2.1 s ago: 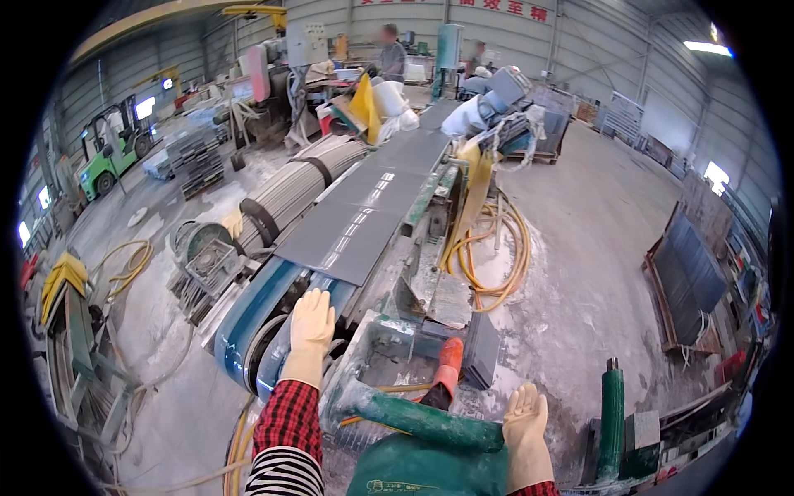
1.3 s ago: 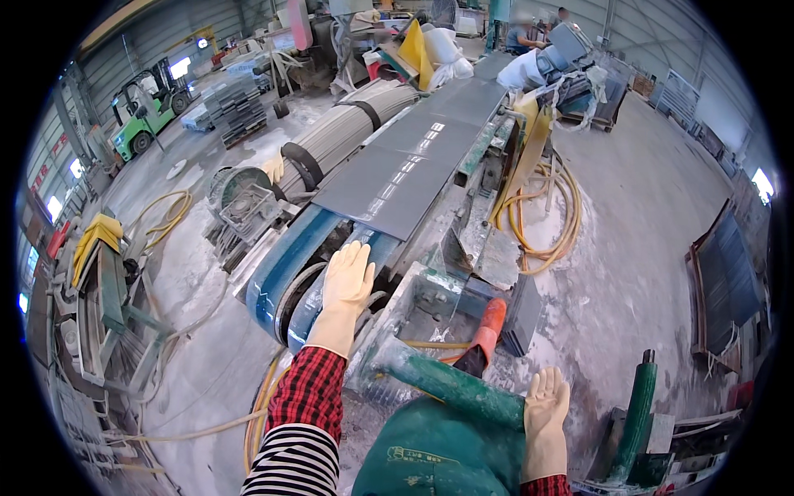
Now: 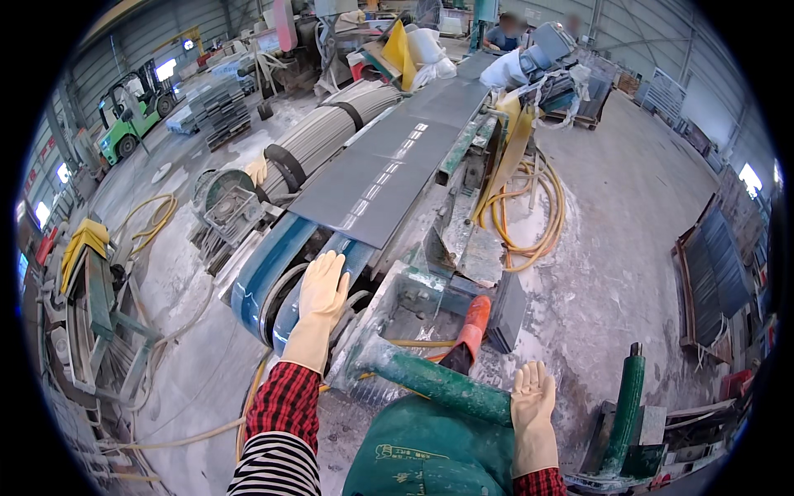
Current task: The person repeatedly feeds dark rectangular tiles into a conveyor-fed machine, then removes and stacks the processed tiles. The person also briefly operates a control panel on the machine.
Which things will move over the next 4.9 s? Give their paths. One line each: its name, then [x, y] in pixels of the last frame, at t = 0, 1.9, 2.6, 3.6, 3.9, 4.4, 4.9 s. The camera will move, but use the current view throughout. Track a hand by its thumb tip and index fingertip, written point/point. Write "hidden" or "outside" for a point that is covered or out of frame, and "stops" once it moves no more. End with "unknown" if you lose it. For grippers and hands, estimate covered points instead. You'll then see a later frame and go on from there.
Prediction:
left hand: [346, 275]/[340, 257] [333, 291]/[330, 273] [328, 296]/[327, 280] [321, 303]/[323, 290] [319, 306]/[321, 293] [367, 263]/[366, 246] [387, 231]/[382, 213]

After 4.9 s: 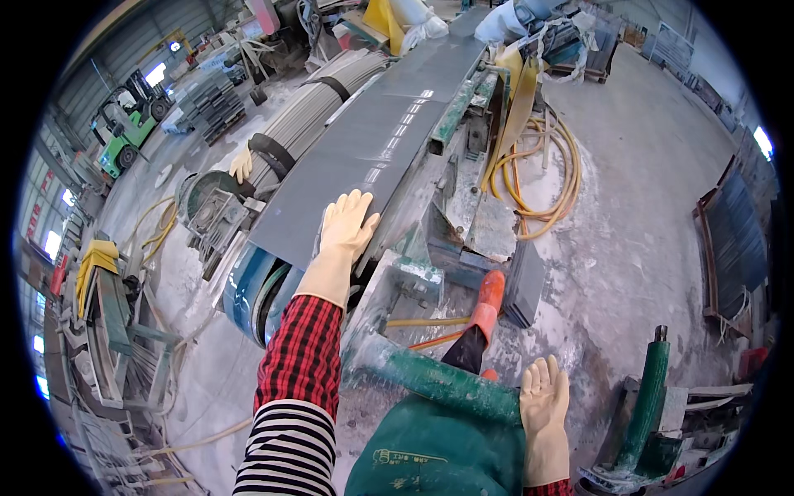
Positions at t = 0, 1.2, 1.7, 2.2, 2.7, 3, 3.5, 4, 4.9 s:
left hand: [374, 217]/[367, 196] [339, 269]/[331, 245] [316, 275]/[312, 258] [270, 240]/[258, 227] [262, 249]/[249, 236] [256, 259]/[244, 248] [257, 260]/[246, 252] [268, 238]/[257, 226] [243, 300]/[232, 292]

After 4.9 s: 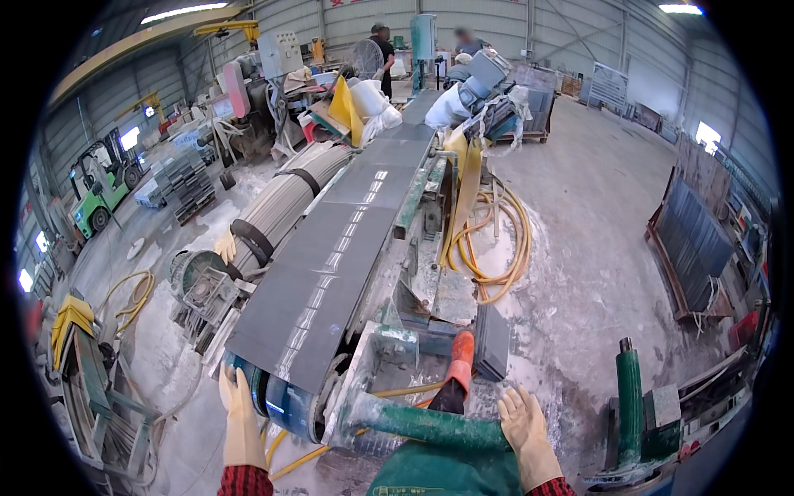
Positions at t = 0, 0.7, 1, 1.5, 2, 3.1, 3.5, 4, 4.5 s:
dark gray square tile: [292, 320] [292, 320] [292, 320] [289, 336] [277, 317] [296, 309] [600, 381] outside outside
left hand: [240, 368]/[228, 362] [255, 380]/[265, 374] [254, 377]/[261, 379] [253, 378]/[259, 380] [261, 357]/[248, 341] [249, 339]/[261, 298] [541, 385]/[567, 360] [528, 353]/[529, 350] [311, 313]/[301, 300]
right hand: [536, 395]/[522, 388] [533, 395]/[520, 387] [532, 393]/[519, 387] [533, 394]/[520, 387] [533, 394]/[521, 387] [495, 363]/[472, 356] [612, 410]/[587, 388] outside outside

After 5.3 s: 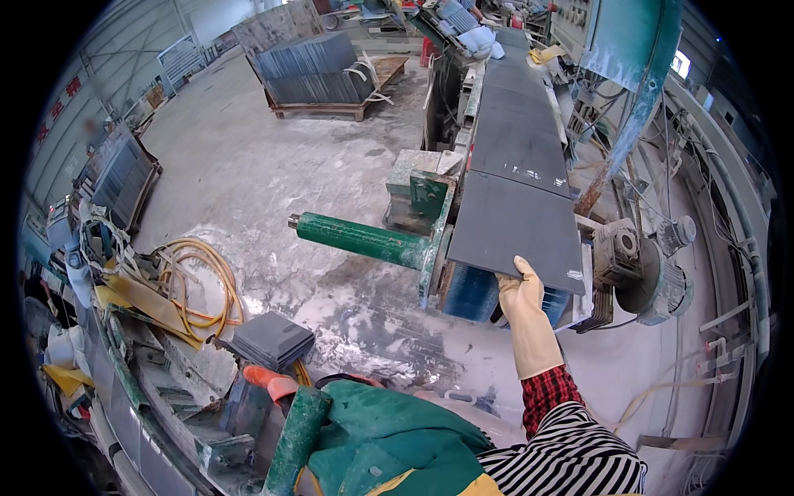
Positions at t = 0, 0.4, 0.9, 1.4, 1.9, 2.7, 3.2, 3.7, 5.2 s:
dark gray square tile: [516, 228] [515, 231] [498, 236] [361, 300] stops
left hand: outside outside outside outside outside [198, 493]/[187, 492] [201, 495]/[190, 494] outside outside
right hand: [517, 260]/[520, 250] [515, 256]/[506, 257] [525, 262]/[505, 279] [336, 300]/[330, 317] [280, 370]/[279, 381] [277, 374]/[282, 390] [280, 369]/[279, 388] stops

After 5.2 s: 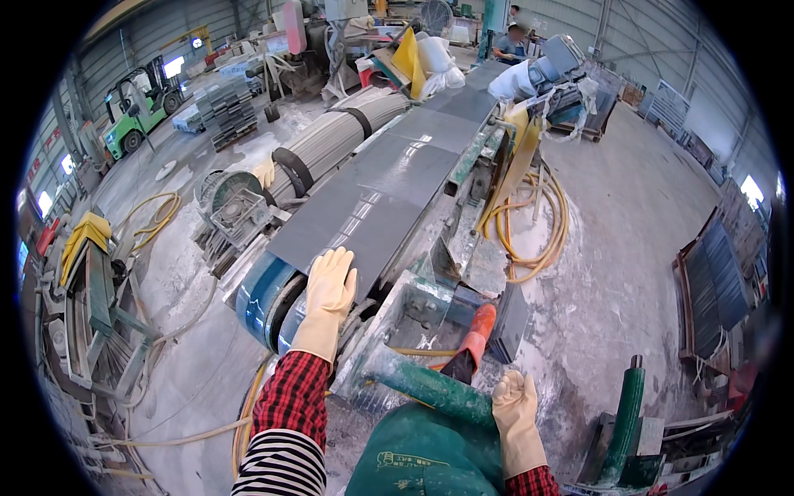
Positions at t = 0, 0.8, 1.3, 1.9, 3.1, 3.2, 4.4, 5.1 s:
left hand: [354, 271]/[350, 254] [348, 278]/[345, 260] [346, 282]/[343, 265] [324, 288]/[325, 273] [320, 294]/[323, 280] [320, 294]/[323, 281] [310, 302]/[315, 292] [313, 308]/[315, 298]
right hand: [532, 376]/[518, 375] [530, 376]/[517, 373] [532, 376]/[519, 373] [516, 371]/[498, 366] stops

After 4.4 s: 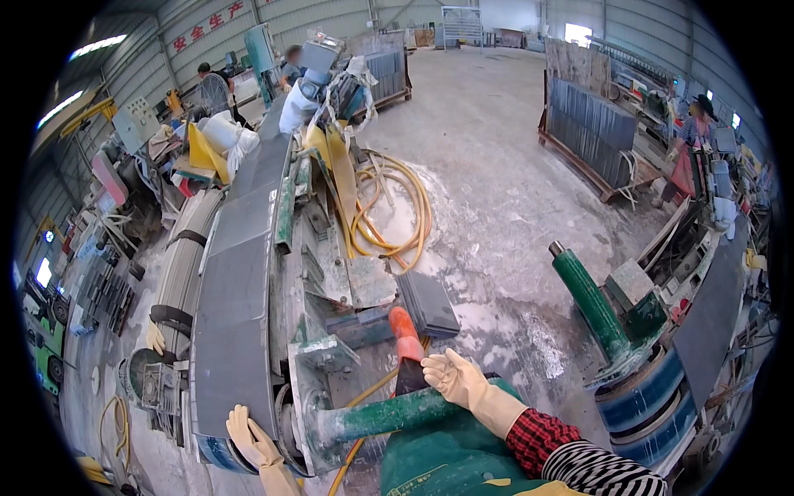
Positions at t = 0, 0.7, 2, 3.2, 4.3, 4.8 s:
dark gray square tile: [233, 376] [233, 376] [233, 376] [234, 411] [210, 405] [223, 418]
left hand: [247, 421]/[244, 410] [249, 425]/[245, 416] [250, 438]/[245, 430] [235, 462]/[236, 459] [195, 439]/[193, 416] [213, 477]/[208, 443]
right hand: [451, 350]/[434, 358] [449, 350]/[431, 359] [445, 351]/[428, 358] [452, 348]/[433, 355] [450, 348]/[433, 356] [358, 383]/[330, 396]

